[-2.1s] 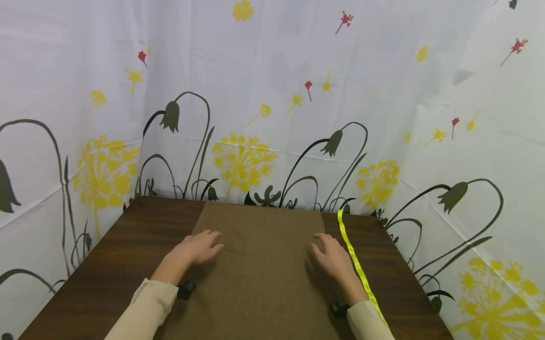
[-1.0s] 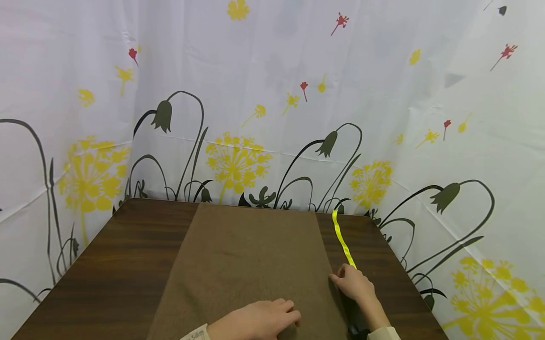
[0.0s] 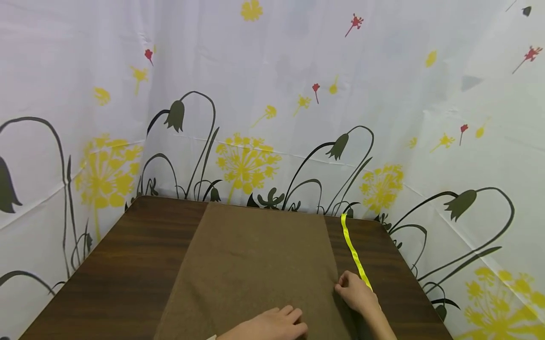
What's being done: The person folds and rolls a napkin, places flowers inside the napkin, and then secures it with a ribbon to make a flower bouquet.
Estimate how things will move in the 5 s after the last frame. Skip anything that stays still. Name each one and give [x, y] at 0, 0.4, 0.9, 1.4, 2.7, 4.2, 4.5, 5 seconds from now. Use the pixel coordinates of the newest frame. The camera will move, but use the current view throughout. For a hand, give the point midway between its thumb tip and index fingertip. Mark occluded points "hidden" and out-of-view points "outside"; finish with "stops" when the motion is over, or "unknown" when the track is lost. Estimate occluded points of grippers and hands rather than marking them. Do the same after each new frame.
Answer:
brown cloth napkin: [261, 266] [262, 266] [262, 265] [262, 265] [251, 264] [248, 255] stops
left hand: outside outside [293, 338] [295, 332] [273, 304] [218, 292] [211, 282] [206, 290]
right hand: [326, 285] [330, 276] [331, 305] [322, 291] [296, 262] [265, 224] [261, 220] [253, 210]

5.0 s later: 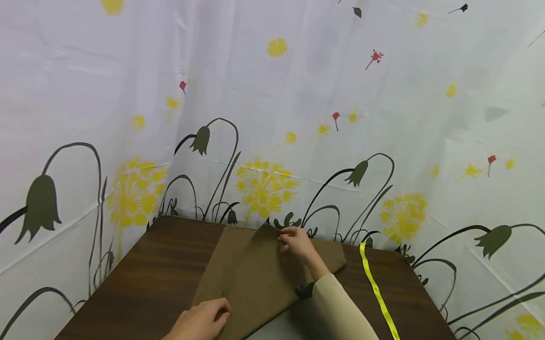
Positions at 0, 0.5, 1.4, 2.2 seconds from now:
brown cloth napkin: [262, 278] [254, 271] [250, 271] [247, 272]
left hand: [222, 315] [210, 308] [202, 301] [194, 304]
right hand: [271, 232] [248, 222] [244, 252] [236, 255]

